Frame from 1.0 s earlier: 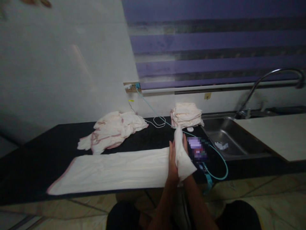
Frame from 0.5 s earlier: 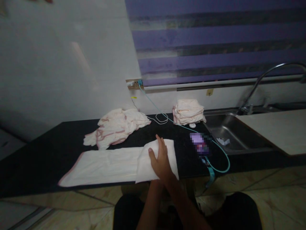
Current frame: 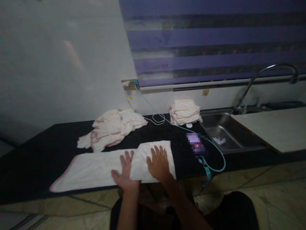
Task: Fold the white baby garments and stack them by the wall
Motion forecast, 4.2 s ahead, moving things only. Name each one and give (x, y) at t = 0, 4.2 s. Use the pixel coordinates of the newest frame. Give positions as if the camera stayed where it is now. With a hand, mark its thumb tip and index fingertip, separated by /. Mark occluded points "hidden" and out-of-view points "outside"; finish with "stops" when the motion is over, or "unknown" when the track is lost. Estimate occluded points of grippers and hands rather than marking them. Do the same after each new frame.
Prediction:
right hand: (148, 158)/(152, 149) (141, 162)/(143, 150)

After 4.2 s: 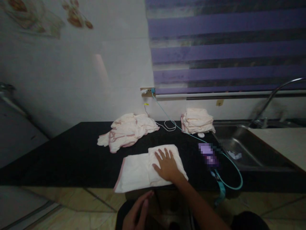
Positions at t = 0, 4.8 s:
white baby garment with pink trim: (151, 169) (178, 176)
left hand: (151, 198)/(154, 191) (163, 194)/(170, 195)
right hand: (153, 166)/(155, 154) (199, 198)/(187, 198)

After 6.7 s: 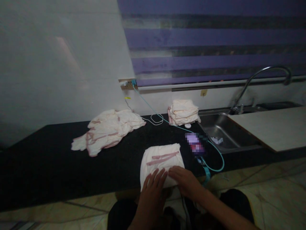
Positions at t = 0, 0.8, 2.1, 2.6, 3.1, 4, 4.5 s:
white baby garment with pink trim: (162, 164) (165, 168) (168, 187) (169, 188) (169, 189) (183, 98) (182, 103)
left hand: (156, 192)/(167, 174) (160, 189)/(167, 179) (161, 191)/(158, 182) unknown

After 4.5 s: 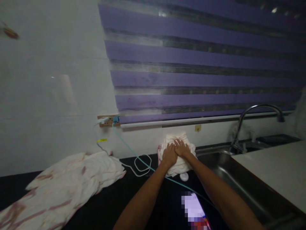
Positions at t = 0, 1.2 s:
left hand: (176, 153)/(176, 146) (116, 206)/(116, 193)
right hand: (175, 147)/(175, 142) (125, 218)/(130, 200)

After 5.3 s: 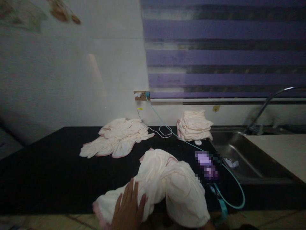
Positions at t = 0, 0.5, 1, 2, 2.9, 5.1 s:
white baby garment with pink trim: (155, 182) (156, 181) (154, 183) (161, 185) (157, 184) (145, 185)
left hand: (141, 206)/(143, 187) (143, 158)/(143, 154) (142, 159)/(141, 160) (140, 196)/(140, 193) (152, 163)/(150, 168) unknown

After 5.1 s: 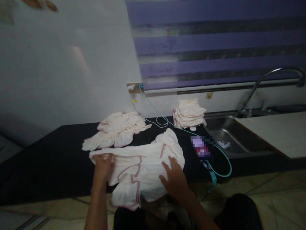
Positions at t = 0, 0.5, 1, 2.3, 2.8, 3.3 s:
white baby garment with pink trim: (146, 167) (139, 169) (139, 176) (161, 171) (161, 171) (162, 166)
right hand: (161, 176)/(163, 163) (164, 180)/(165, 166) (171, 147)/(173, 140) (253, 130)/(257, 128) (181, 141)/(179, 138) unknown

